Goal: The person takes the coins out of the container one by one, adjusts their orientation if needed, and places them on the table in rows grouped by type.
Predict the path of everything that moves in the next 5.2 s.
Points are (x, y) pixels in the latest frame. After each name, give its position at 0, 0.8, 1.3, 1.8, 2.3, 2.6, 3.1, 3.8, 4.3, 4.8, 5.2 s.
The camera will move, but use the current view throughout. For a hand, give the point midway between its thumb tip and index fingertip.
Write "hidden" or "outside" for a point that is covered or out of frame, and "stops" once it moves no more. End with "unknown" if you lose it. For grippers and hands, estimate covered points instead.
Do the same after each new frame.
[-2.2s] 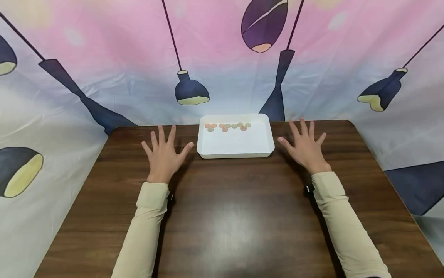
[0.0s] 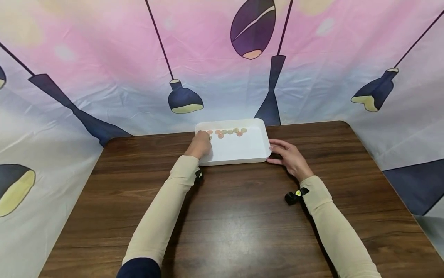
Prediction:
gold coin: (210, 138) (223, 146) (223, 146) (220, 147) (220, 148) (221, 146) (204, 153) (189, 172) (187, 176) stops
left hand: (203, 142) (217, 146) (218, 147) (214, 148) (214, 149) (215, 146) (201, 153) (185, 174) stops

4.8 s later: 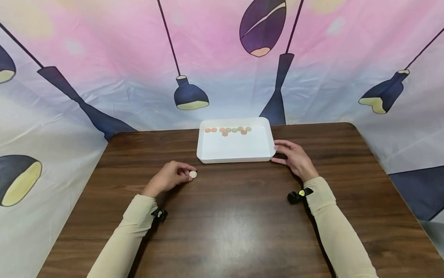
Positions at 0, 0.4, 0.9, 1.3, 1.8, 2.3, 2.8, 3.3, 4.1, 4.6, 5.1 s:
copper coin: (225, 134) (225, 134) (225, 134) (225, 134) (225, 134) (224, 145) stops
left hand: (187, 176) (188, 174) (196, 146) (212, 133) (218, 137) (216, 146) (220, 144) stops

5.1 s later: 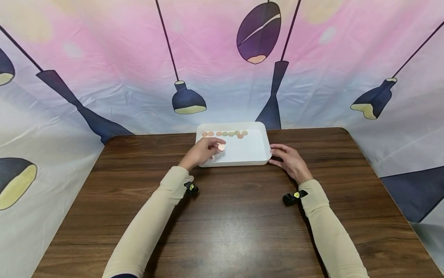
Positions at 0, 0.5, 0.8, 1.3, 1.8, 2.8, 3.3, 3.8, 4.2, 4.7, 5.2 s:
copper coin: (221, 147) (213, 166) (197, 183) (185, 198) (187, 200) (188, 201) (188, 201) (188, 201) (188, 201) hidden hidden
left hand: (217, 147) (208, 167) (192, 184) (181, 200) (181, 201) (208, 147) (216, 139) (220, 139) (219, 145) (220, 142) (221, 142)

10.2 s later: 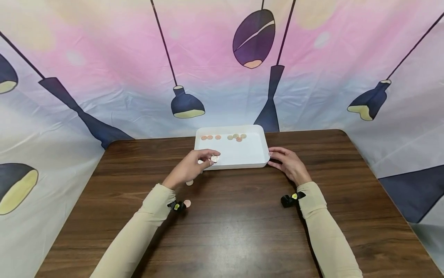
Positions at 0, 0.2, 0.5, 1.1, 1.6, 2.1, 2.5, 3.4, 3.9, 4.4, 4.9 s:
gold coin: (215, 158) (214, 163) (211, 170) (210, 180) stops
gold coin: (230, 137) (230, 137) (230, 137) (230, 137) (230, 137) (230, 137) (230, 137) (230, 137) (230, 137) (232, 141) (228, 147)
left hand: (211, 159) (210, 164) (207, 171) (204, 180) (206, 182) (206, 180) (207, 176) (220, 141) (221, 139) (223, 144) (220, 150)

